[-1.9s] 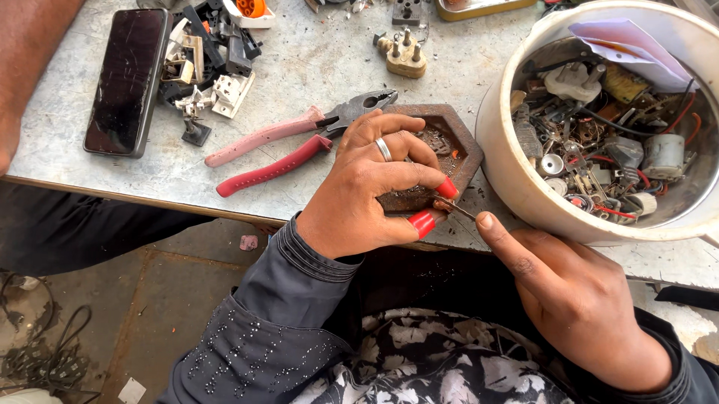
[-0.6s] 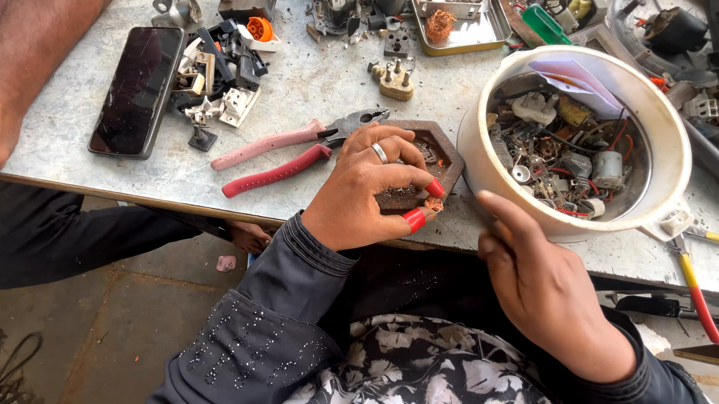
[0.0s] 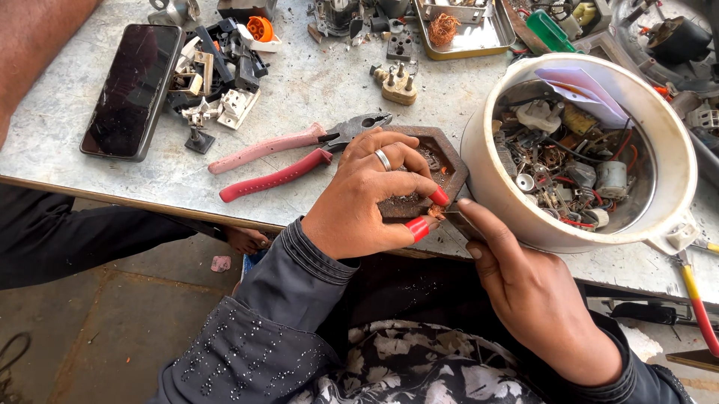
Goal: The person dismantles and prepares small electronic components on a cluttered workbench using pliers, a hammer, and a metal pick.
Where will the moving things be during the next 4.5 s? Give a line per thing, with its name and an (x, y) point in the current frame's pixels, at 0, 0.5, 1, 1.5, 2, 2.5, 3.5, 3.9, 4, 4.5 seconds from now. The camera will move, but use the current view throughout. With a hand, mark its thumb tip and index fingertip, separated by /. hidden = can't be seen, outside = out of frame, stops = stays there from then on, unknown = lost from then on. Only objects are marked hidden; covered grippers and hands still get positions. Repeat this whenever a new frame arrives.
yellow hacksaw blade: (464, 227) (458, 224) (454, 221) (463, 218) (492, 239) (491, 232) (478, 233) (523, 218) (520, 210) (538, 246)
small copper-wound motor rotor: (436, 212) (434, 212) (432, 212) (439, 210) (446, 216) (446, 216) (451, 221) (467, 220) (468, 228) (444, 219)
left hand: (421, 224)/(436, 198) (429, 228)/(436, 201) (427, 224)/(436, 200) (429, 221)/(440, 198) (440, 229)/(447, 203) (444, 231)/(450, 203) (444, 230)/(452, 208) (460, 238)/(460, 214) (463, 243)/(462, 219) (443, 234)/(440, 212)
right hand: (474, 252)/(470, 202) (472, 252)/(470, 229) (462, 249)/(477, 239) (473, 251)/(483, 243) (493, 267)/(497, 251) (484, 253)/(496, 242) (491, 264)/(492, 252) (517, 230)/(516, 220) (517, 215)/(517, 205) (532, 256)/(525, 221)

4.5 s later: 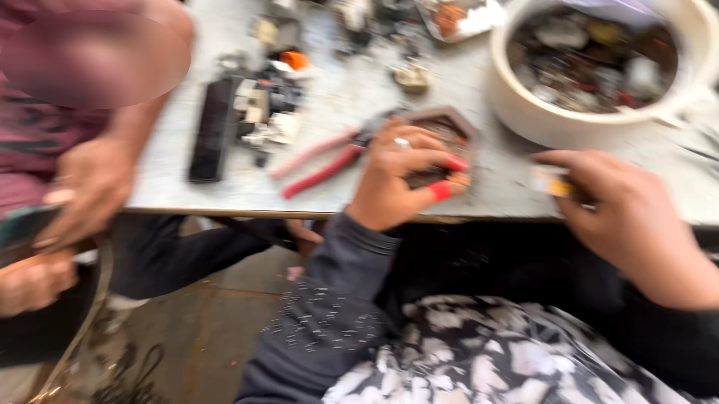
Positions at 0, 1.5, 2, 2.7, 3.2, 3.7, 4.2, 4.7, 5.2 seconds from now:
yellow hacksaw blade: (558, 184) (629, 202) (645, 189) stops
small copper-wound motor rotor: (458, 177) (453, 164) (453, 164) (455, 167) (458, 168) stops
left hand: (461, 191)/(454, 172) (455, 178)/(449, 154) stops
right hand: (562, 199)/(548, 166) (578, 223)/(612, 178) (519, 219)/(520, 175) (509, 248)/(480, 220) (592, 83)/(571, 61) (492, 210)/(487, 168) (527, 246)/(490, 215) (565, 182)/(551, 172) (528, 295)/(491, 278)

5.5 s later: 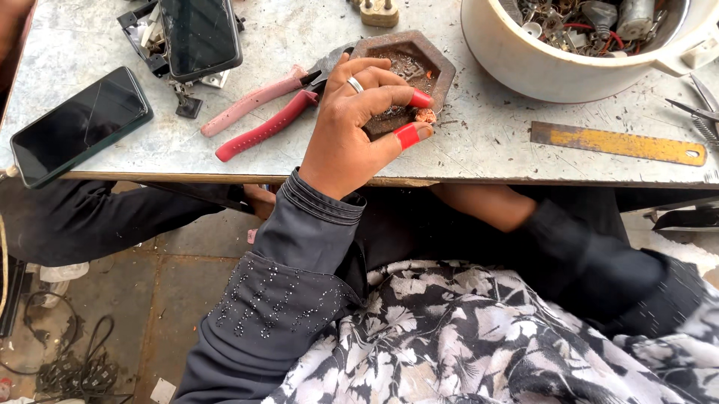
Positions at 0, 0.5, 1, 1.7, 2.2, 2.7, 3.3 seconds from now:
small copper-wound motor rotor: (425, 116) (424, 118) (428, 118) (428, 116) (429, 118) (448, 114) (443, 115)
left hand: (427, 132)/(420, 101) (427, 135)/(419, 104) (428, 134)/(421, 106) (430, 131)/(422, 103) (434, 130)/(425, 104) (449, 132)/(442, 99) (445, 123)/(436, 96)
right hand: (427, 175)/(424, 154) (435, 196)/(432, 186) (444, 217)/(441, 212) (440, 241)/(433, 231) (442, 250)/(423, 236) (451, 236)/(431, 222) (460, 230)/(449, 221)

